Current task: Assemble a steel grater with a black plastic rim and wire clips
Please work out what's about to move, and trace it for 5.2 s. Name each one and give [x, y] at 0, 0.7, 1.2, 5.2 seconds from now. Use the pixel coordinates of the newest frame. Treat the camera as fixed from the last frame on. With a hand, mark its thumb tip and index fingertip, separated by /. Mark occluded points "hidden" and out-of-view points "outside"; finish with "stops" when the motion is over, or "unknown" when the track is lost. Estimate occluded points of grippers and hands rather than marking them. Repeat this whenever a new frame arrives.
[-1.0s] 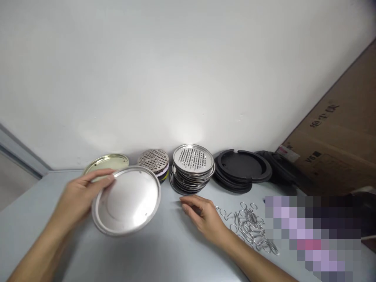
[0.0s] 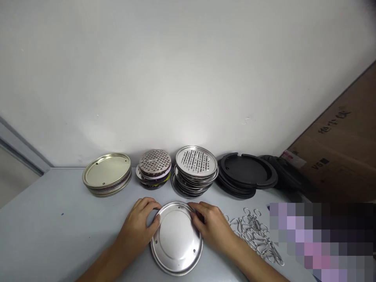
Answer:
stack of gold metal plates: [107, 173] [107, 173] [108, 175] [117, 201]
left hand: [156, 215]/[162, 210] [136, 192]/[138, 186] [98, 170]/[92, 164] [197, 266]/[201, 240]
right hand: [194, 213]/[186, 205] [194, 214]/[187, 207] [204, 197]/[204, 200] [279, 157]/[281, 153]

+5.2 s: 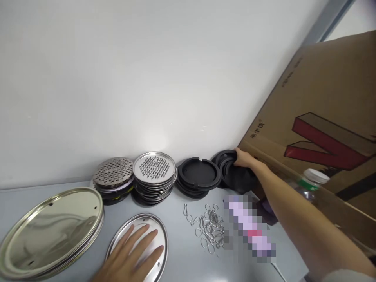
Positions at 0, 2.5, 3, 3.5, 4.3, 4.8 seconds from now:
black plastic rim: [229, 163] [205, 178] stops
black plastic rim: hidden [226, 171] [241, 157] [205, 163] [199, 162] [199, 162]
right hand: [229, 158]/[231, 155] [226, 166]/[229, 165] [251, 147]/[258, 143] [214, 150]/[213, 144] [212, 147]/[214, 144] unknown

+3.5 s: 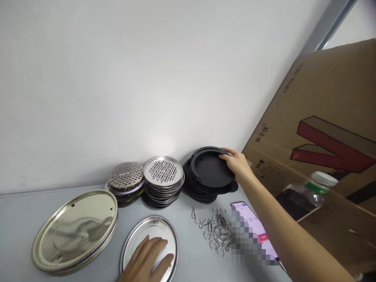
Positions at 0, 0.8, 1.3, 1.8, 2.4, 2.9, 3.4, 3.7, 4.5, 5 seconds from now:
black plastic rim: hidden [228, 183] hidden hidden [251, 144] [207, 155] [207, 158] stops

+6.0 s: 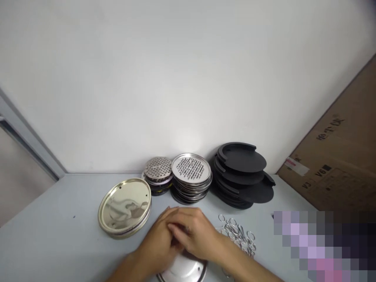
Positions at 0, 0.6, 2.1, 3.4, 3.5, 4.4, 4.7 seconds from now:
silver round steel plate: [181, 255] [181, 255] [181, 255] [179, 258] [179, 257] [179, 262] [181, 261]
perforated steel grater disc: [159, 167] [159, 167] [157, 167] [181, 254] [181, 252] [180, 260] [181, 257]
left hand: [183, 238]/[193, 218] [179, 227]/[186, 222] [171, 216]/[180, 216] [168, 260]/[175, 214] outside/[174, 218] outside/[174, 223] outside/[175, 224]
right hand: [176, 230]/[166, 232] [204, 197]/[200, 199] [161, 162]/[161, 163] [190, 243]/[184, 241] [191, 242]/[184, 236] [186, 266]/[180, 231] [195, 242]/[192, 225]

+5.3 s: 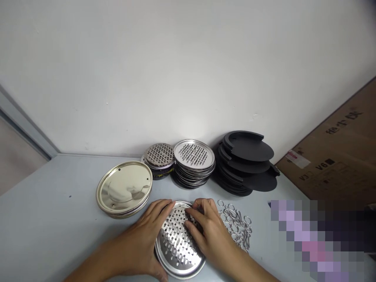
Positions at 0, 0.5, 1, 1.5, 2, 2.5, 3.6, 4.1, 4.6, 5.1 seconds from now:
perforated steel grater disc: [181, 236] [181, 237] [182, 234] [182, 233] [181, 230] [181, 228] [181, 229] [179, 227] [180, 230] [181, 237]
left hand: [165, 281]/[175, 204] outside/[175, 209] outside/[176, 208] [168, 280]/[177, 206] [169, 278]/[176, 204] outside/[173, 202] [170, 280]/[173, 210] [166, 270]/[168, 215] [168, 275]/[170, 211] outside/[182, 212]
right hand: [190, 221]/[183, 211] [188, 223]/[181, 215] [198, 249]/[190, 205] [201, 252]/[187, 204] [201, 239]/[195, 216] [198, 228]/[193, 210] [201, 240]/[191, 209] [200, 222]/[196, 211] [197, 221]/[191, 222] [194, 221]/[185, 205]

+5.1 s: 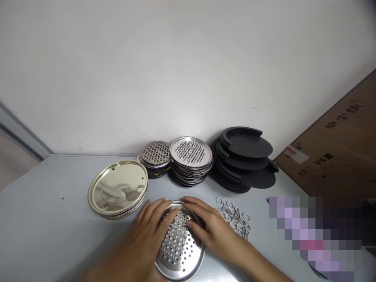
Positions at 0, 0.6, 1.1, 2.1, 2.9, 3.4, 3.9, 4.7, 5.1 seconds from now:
silver round steel plate: [179, 241] [178, 241] [178, 240] [176, 246] [173, 244] [173, 247] [177, 246] stops
perforated steel grater disc: [178, 237] [178, 238] [178, 237] [176, 246] [175, 241] [172, 244] [176, 242] stops
left hand: outside/[178, 212] outside/[188, 212] outside/[189, 209] outside/[188, 216] [185, 273]/[177, 209] outside/[180, 219] outside/[179, 219] outside/[180, 221] outside/[179, 223]
right hand: [191, 221]/[182, 204] [193, 222]/[187, 217] [194, 218]/[187, 220] [191, 231]/[184, 229] [190, 219]/[182, 219] [189, 226]/[177, 227] [190, 212]/[180, 210] [186, 216]/[179, 221] [186, 217]/[183, 222]

